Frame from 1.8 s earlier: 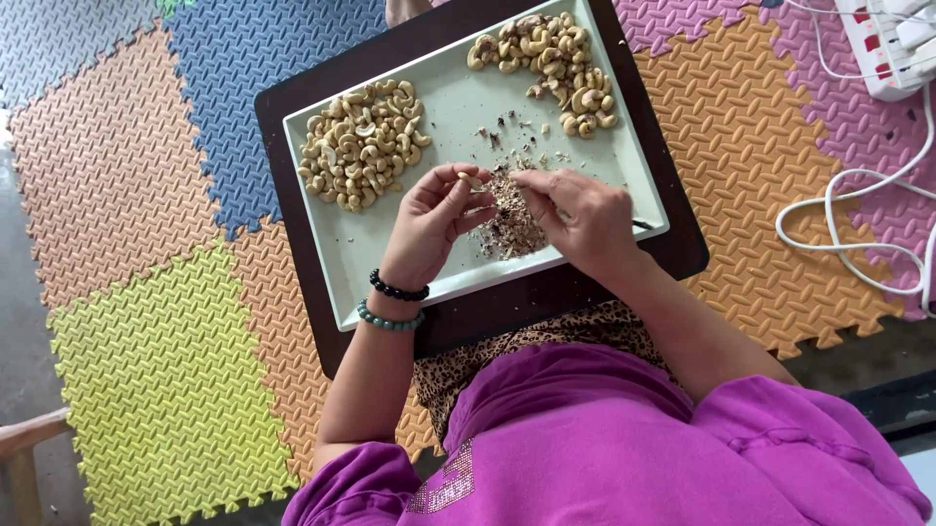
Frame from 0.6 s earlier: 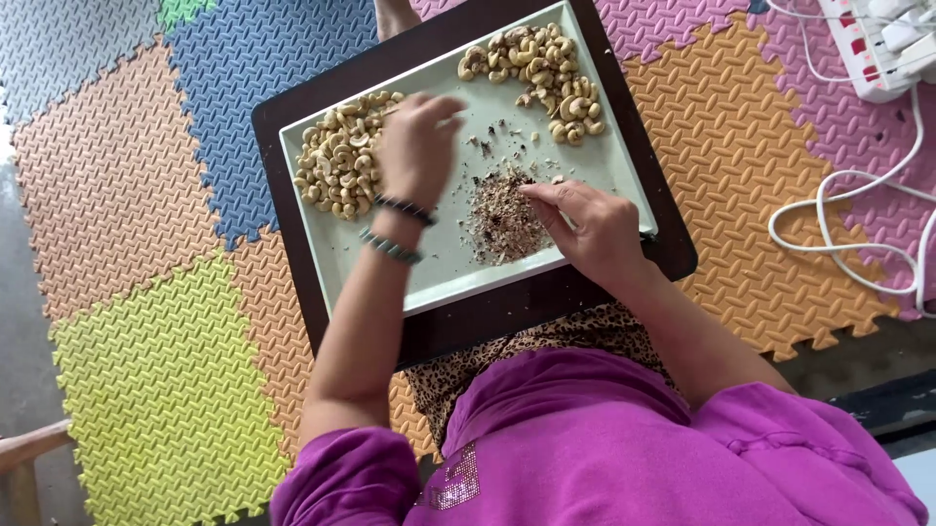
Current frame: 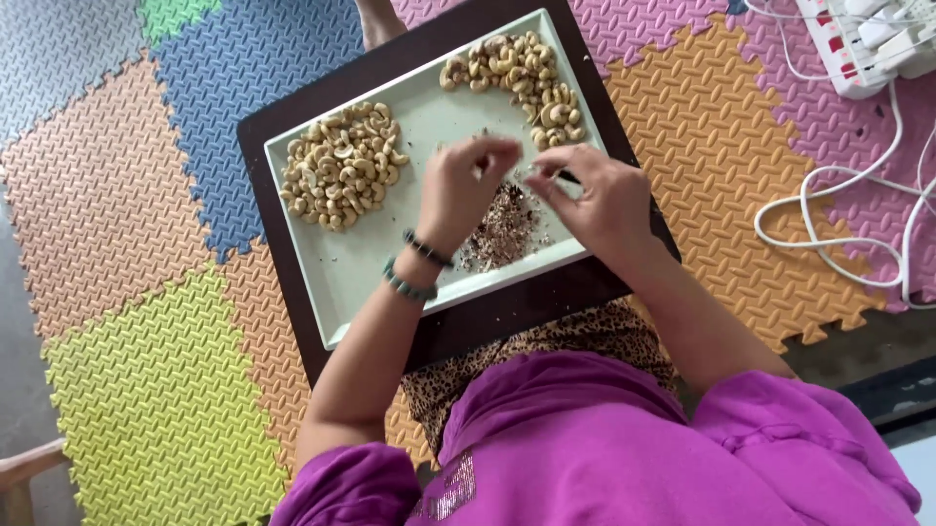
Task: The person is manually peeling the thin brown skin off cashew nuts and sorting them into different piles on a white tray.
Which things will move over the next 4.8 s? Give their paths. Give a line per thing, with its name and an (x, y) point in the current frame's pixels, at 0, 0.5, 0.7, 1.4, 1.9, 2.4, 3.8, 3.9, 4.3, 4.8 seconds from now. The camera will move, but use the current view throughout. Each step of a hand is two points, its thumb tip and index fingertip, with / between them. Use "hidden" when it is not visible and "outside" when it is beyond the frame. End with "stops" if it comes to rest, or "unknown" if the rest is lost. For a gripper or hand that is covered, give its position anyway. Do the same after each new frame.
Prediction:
small black peeling knife: (567, 177) (527, 206) (525, 209) (540, 186) (573, 158) (541, 172) (537, 209) (537, 209) (540, 210) (532, 215)
cashew nut: (516, 153) (483, 206) (483, 207) (489, 193) (525, 171) (496, 193) (471, 188) stops
left hand: (513, 147)/(516, 146) (488, 212)/(486, 207) (482, 215)/(483, 210) (488, 202)/(486, 197) (480, 208)/(480, 196) (482, 210)/(487, 197) (461, 195)/(464, 176) (462, 195)/(463, 177) (468, 198)/(466, 181) (469, 200)/(470, 186)
right hand: (528, 183)/(535, 161) (492, 215)/(499, 207) (489, 215)/(495, 210) (495, 201)/(502, 193) (530, 168)/(529, 164) (505, 179)/(506, 178) (489, 195)/(475, 185) (490, 195)/(474, 186) (489, 203)/(477, 196) (483, 198)/(473, 192)

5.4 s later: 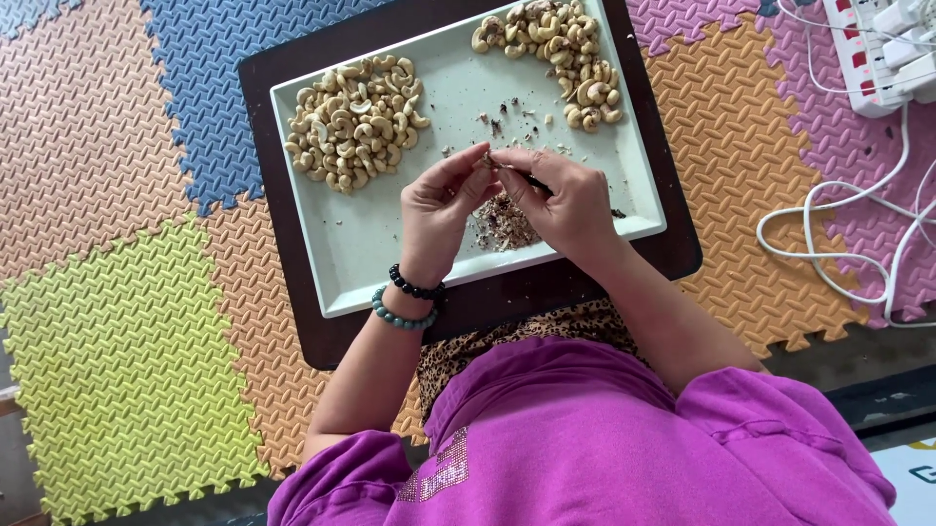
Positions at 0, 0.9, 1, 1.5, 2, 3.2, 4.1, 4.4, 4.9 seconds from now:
left hand: (486, 173)/(482, 146) (480, 171)/(483, 152) (476, 165)/(480, 147) (481, 170)/(475, 148) (482, 175)/(476, 151) (476, 173)/(473, 151) (479, 176)/(479, 154) (485, 182)/(485, 164) (488, 183)/(487, 167)

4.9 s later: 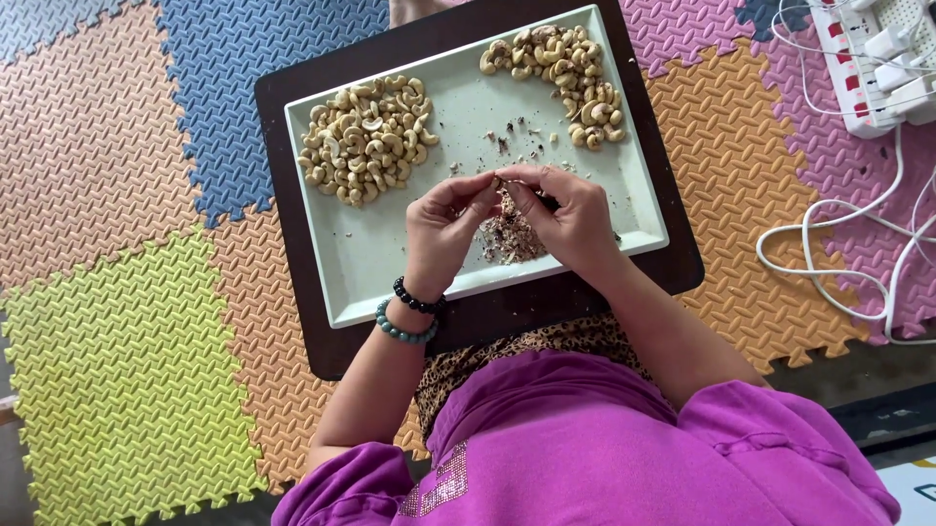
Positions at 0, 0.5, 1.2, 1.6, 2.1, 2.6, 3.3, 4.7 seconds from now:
left hand: (492, 194)/(491, 178) (489, 192)/(489, 176) (488, 196)/(483, 182) (494, 198)/(487, 183) (493, 197)/(484, 173) (499, 203)/(479, 169) stops

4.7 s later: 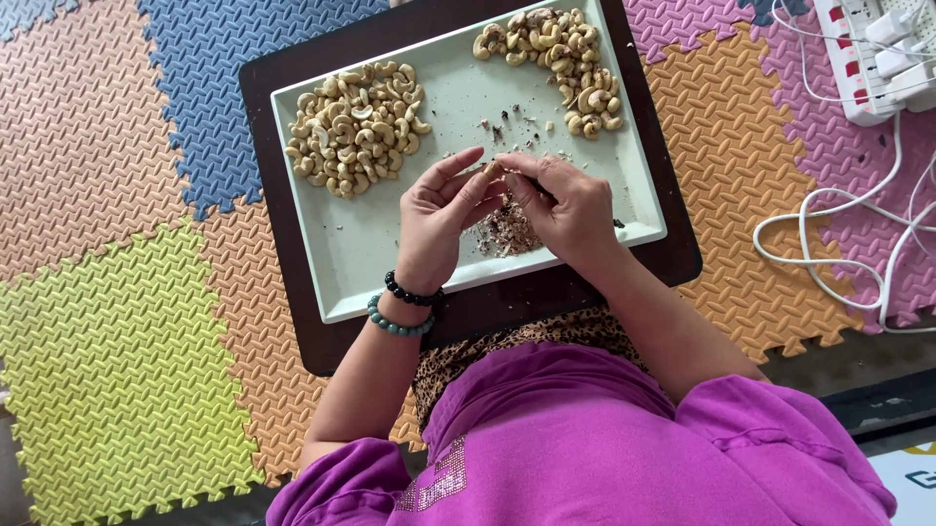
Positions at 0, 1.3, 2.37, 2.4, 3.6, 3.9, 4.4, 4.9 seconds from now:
small black peeling knife: (544, 191) (575, 206) (552, 191) (551, 191) (563, 196) (563, 196) (560, 194) (555, 191)
cashew nut: hidden hidden (484, 152) (481, 150) (492, 172) (491, 171) stops
left hand: (482, 178)/(475, 153) (571, 105)/(591, 103) (477, 161)/(480, 135) (473, 160)/(478, 133) (490, 182)/(492, 160) (489, 179)/(492, 159) (493, 178)/(495, 154) (489, 174)/(489, 152)
right hand: (509, 176)/(501, 160) (505, 213)/(496, 203) (518, 171)/(509, 160) (517, 171)/(509, 161) (512, 184)/(506, 173) (513, 187)/(503, 176) (517, 178)/(505, 169) (517, 173)/(502, 156)

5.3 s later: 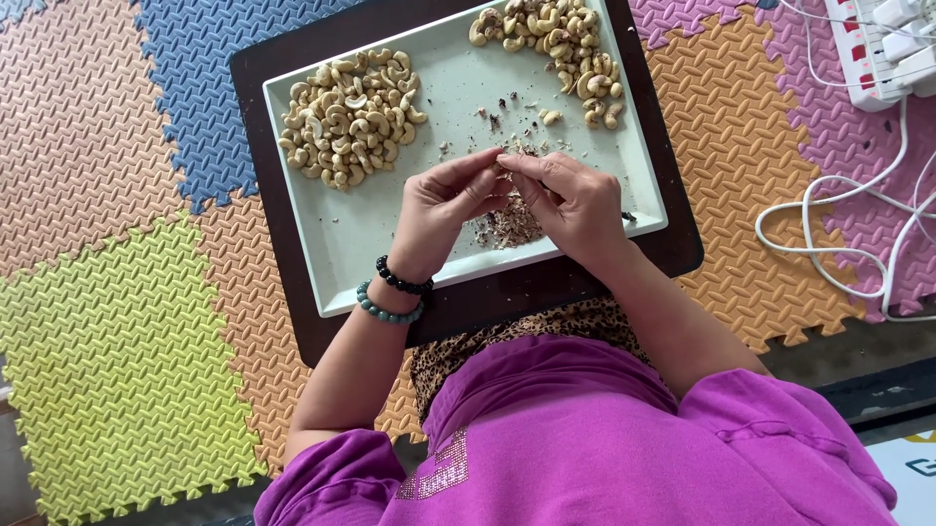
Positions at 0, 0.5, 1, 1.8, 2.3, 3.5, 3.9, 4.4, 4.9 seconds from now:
left hand: (489, 174)/(494, 152) (501, 186)/(493, 151) (503, 188)/(495, 162) (497, 181)/(494, 150) (498, 180)/(496, 147) (496, 174)/(501, 153) (498, 179)/(500, 158) stops

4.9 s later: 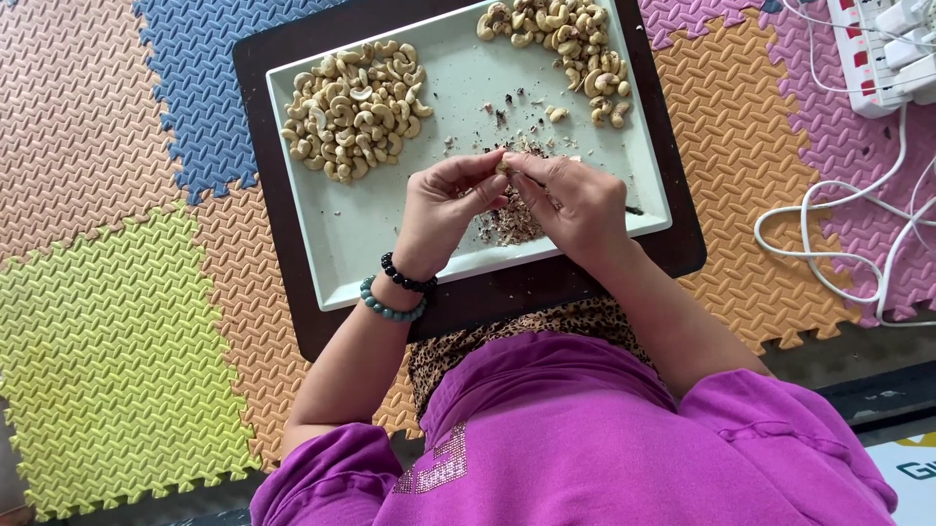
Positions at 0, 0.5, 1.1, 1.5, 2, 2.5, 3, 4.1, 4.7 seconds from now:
small black peeling knife: (563, 188) (561, 185) (574, 190) (578, 200) (574, 201) (572, 176) (561, 176) (572, 177) (576, 178)
cashew nut: (503, 168) (499, 166) (474, 148) hidden hidden hidden hidden hidden hidden
cashew nut: (557, 114) (557, 114) (557, 114) (557, 114) (549, 116) (526, 145) (514, 147) stops
left hand: (506, 181)/(501, 156) (509, 179)/(493, 156) (475, 154)/(466, 139) (548, 95)/(555, 88) (538, 108)/(534, 104) (507, 160)/(508, 143) (496, 157)/(504, 143) (498, 162)/(506, 147) (500, 165)/(499, 149)
right hand: (515, 178)/(506, 157) (520, 172)/(511, 154) (526, 169)/(515, 158) (505, 206)/(497, 198) (505, 214)/(495, 205) (532, 160)/(528, 146) (523, 166)/(518, 145) (525, 162)/(516, 152) (530, 160)/(515, 147)

